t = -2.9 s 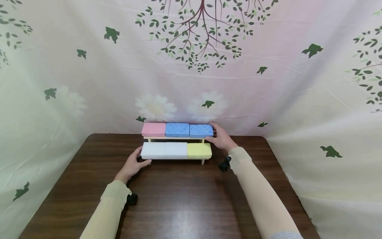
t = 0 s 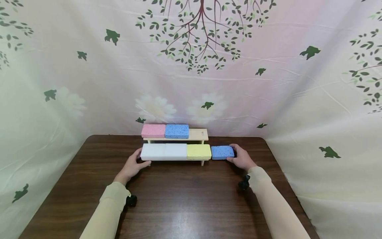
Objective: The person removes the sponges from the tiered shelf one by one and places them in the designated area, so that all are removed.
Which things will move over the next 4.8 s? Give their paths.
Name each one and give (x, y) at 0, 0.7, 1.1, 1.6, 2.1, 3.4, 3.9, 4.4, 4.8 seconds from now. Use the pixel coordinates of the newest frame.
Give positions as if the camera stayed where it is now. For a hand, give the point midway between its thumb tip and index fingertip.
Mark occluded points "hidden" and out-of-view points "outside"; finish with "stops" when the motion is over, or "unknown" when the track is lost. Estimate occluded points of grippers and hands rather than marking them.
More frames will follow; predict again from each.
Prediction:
right hand: (232, 152) (232, 154) (232, 155) (232, 153) (228, 143) (200, 132) (193, 131) (189, 131) (187, 130)

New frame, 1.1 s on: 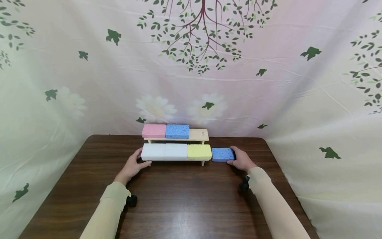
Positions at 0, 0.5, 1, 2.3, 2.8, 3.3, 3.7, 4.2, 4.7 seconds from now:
right hand: (232, 155) (232, 154) (229, 144) (201, 132) (193, 131) (189, 131) stops

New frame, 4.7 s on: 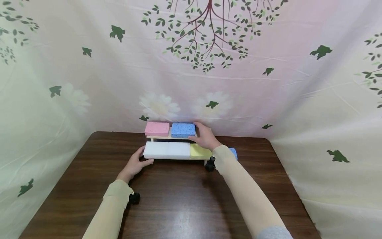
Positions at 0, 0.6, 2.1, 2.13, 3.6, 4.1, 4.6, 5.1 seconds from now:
blue sponge: (183, 130) (187, 130) (202, 132) (203, 132) (217, 134) (221, 135) (226, 136) (231, 140)
right hand: (193, 129) (197, 129) (213, 132) (213, 132) (228, 134) (232, 135) (237, 136) (243, 140)

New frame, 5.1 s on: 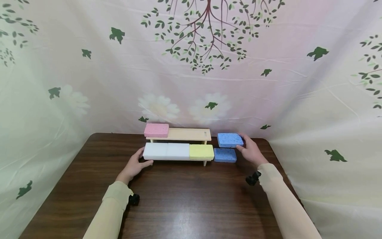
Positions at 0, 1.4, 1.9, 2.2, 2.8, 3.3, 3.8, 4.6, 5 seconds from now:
blue sponge: (230, 140) (246, 150) (249, 153) (249, 155) stops
right hand: (242, 140) (259, 150) (262, 154) (261, 156) (261, 157) (260, 158) (259, 158) (259, 157) (259, 154)

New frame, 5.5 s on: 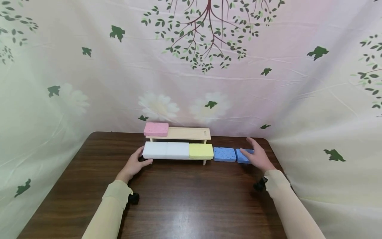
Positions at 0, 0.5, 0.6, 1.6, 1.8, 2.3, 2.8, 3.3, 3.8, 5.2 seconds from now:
right hand: (248, 144) (234, 140) (233, 140) (213, 133) (208, 132) (195, 132) (187, 130) (180, 130) (172, 131) (166, 131)

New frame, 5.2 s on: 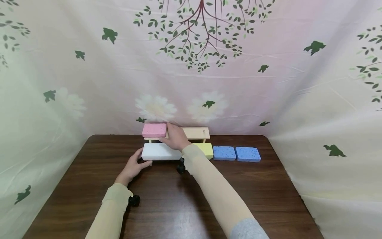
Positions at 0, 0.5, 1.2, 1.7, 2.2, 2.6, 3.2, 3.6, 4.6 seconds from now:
pink sponge: (155, 130) (154, 130) (155, 130) (157, 131) (162, 130) (164, 131) (169, 134) (173, 136) (183, 138)
right hand: (164, 131) (163, 130) (164, 131) (165, 131) (170, 130) (173, 131) (179, 135) (183, 137) (194, 140)

